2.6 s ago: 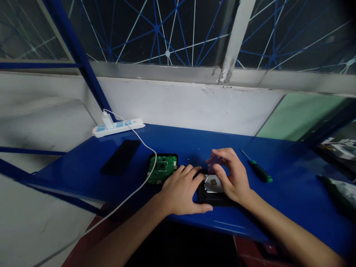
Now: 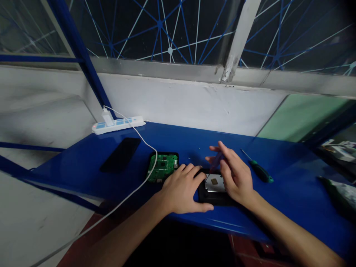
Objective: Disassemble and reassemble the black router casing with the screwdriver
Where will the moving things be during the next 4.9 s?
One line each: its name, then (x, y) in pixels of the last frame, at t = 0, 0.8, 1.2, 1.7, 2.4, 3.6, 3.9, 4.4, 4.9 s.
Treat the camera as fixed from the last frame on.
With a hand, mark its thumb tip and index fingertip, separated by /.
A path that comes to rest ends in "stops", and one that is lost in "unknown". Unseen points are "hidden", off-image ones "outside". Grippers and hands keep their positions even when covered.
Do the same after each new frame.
small screwdriver with clear and red handle: (215, 162) (211, 165) (209, 165) (211, 165) (217, 165) (232, 155) (241, 159) stops
black router cover with metal plate and label: (215, 187) (215, 187) (215, 187) (215, 187) (215, 187) (215, 187) (215, 187) (235, 187) (243, 188)
left hand: (213, 211)/(205, 178) (213, 210)/(205, 177) (213, 210)/(205, 177) (213, 210)/(205, 178) (213, 210)/(205, 177) (213, 210)/(206, 178) (213, 210)/(207, 178) (231, 209)/(222, 182) (196, 184)/(191, 158)
right hand: (222, 165)/(220, 144) (211, 167)/(212, 152) (217, 165)/(217, 147) (213, 166)/(212, 154) (217, 163)/(216, 148) (228, 151)/(230, 145) (233, 146)/(236, 142) stops

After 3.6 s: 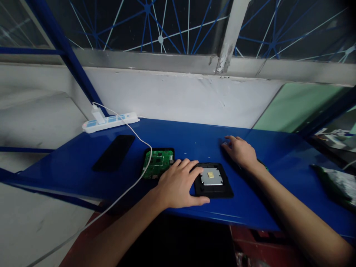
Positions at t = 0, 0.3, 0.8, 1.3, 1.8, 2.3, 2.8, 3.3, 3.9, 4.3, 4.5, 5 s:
small screwdriver with clear and red handle: (227, 147) (235, 150) stops
green circuit board: (158, 163) (158, 163) (158, 163) (159, 163) (161, 163) (184, 176) (200, 171) (199, 170) (198, 169) (199, 169) (198, 168) (199, 165)
black router casing tray: (158, 165) (158, 165) (158, 165) (160, 164) (162, 164) (186, 178) (202, 172) stops
black router cover with metal plate and label: (213, 179) (213, 179) (230, 179) (240, 180) stops
left hand: (209, 202)/(202, 172) (209, 202)/(202, 172) (227, 200)/(218, 175) (192, 178)/(187, 153) (163, 182)/(166, 147) (185, 201)/(186, 156) (205, 193)/(201, 152) (196, 193)/(194, 151) (194, 192)/(193, 153) (194, 193)/(193, 155) (195, 193)/(194, 153) (193, 188)/(189, 142)
right hand: (224, 144)/(226, 138) (228, 138)/(232, 134) (232, 137)/(235, 133) (231, 138)/(233, 134) (229, 138)/(232, 135) (228, 138)/(232, 134) (228, 139)/(231, 135) (213, 162)/(212, 152) (214, 195)/(211, 169) (215, 189)/(209, 164) (217, 179)/(206, 156) (216, 172)/(210, 144)

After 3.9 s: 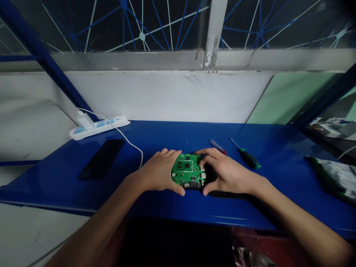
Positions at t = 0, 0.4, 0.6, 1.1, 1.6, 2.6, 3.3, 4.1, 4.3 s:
green circuit board: (188, 171) (189, 170) (188, 169) (188, 166) (193, 158) (194, 154) (201, 154) (196, 155) (195, 155)
left hand: (184, 195)/(184, 154) (184, 196)/(184, 156) (184, 196)/(185, 153) (183, 192)/(178, 142) (182, 174)/(186, 134) (185, 169)/(187, 135) (197, 169)/(204, 133) (204, 182)/(190, 128) (203, 182)/(188, 128)
right hand: (203, 197)/(201, 170) (205, 191)/(199, 165) (207, 180)/(195, 157) (206, 172)/(199, 143) (209, 168)/(203, 138) (205, 170)/(208, 131) (204, 181)/(216, 129) (202, 182)/(209, 131) (202, 180)/(209, 131)

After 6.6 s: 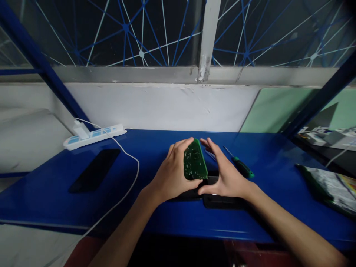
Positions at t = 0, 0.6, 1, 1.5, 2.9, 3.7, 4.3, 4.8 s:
green circuit board: (195, 161) (190, 165) (190, 167) (187, 166) (183, 181) (182, 185) (180, 190) (180, 190)
left hand: (199, 179)/(193, 139) (190, 183)/(180, 141) (187, 184)/(183, 146) (184, 183)/(176, 147) (176, 205)/(174, 159) (178, 211)/(176, 166) (179, 209)/(177, 177) (180, 209)/(178, 177)
right hand: (199, 196)/(208, 139) (198, 184)/(203, 141) (199, 186)/(201, 143) (206, 179)/(202, 142) (201, 188)/(193, 156) (198, 185)/(190, 161) (219, 202)/(208, 161) (236, 207)/(221, 163)

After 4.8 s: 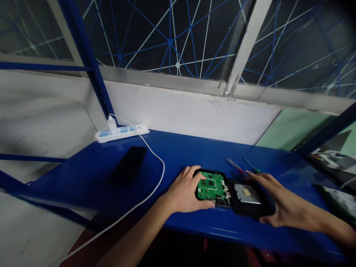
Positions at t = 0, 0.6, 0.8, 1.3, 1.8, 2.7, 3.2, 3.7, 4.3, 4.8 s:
black router cover with metal plate and label: (249, 197) (224, 167) (226, 169) (223, 170) (220, 168) (222, 167) (221, 168) (220, 163) (222, 163) (223, 166)
left hand: (216, 209)/(208, 180) (212, 198)/(201, 160) (216, 194)/(212, 151) (212, 192)/(215, 152) (211, 189)/(214, 151) (214, 184)/(226, 153) (221, 197)/(216, 148) (217, 183)/(209, 143) (214, 183)/(213, 145) (214, 187)/(212, 147)
right hand: (263, 215)/(248, 171) (226, 186)/(234, 146) (226, 191)/(233, 150) (221, 190)/(232, 152) (224, 191)/(228, 151) (220, 188)/(234, 150) (221, 197)/(229, 149) (225, 184)/(237, 145) (227, 185)/(238, 146) (228, 188)/(236, 148)

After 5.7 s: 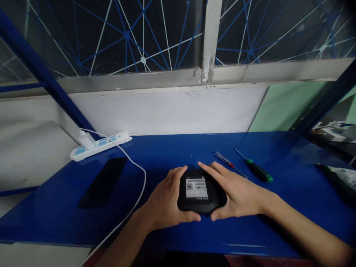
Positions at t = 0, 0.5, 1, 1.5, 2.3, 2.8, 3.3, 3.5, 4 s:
small screwdriver with clear and red handle: (229, 163) (229, 163) (229, 163) (229, 163) (225, 151) (207, 153) (210, 149) (215, 150) (222, 159)
black router cover with metal plate and label: (197, 190) (198, 191) (198, 191) (197, 191) (201, 202) (203, 206) (203, 201) stops
left hand: (198, 222)/(189, 166) (199, 217)/(192, 171) (194, 204)/(192, 178) (195, 205)/(192, 178) (201, 242)/(196, 189) (202, 243)/(199, 191) (202, 233)/(198, 186) (202, 232)/(198, 185) (202, 236)/(197, 184)
right hand: (214, 223)/(200, 163) (215, 222)/(198, 168) (214, 222)/(200, 167) (210, 211)/(200, 167) (227, 147)/(231, 132) (213, 153)/(219, 148) (218, 147)/(224, 143) (225, 143)/(227, 137) (227, 144)/(223, 138)

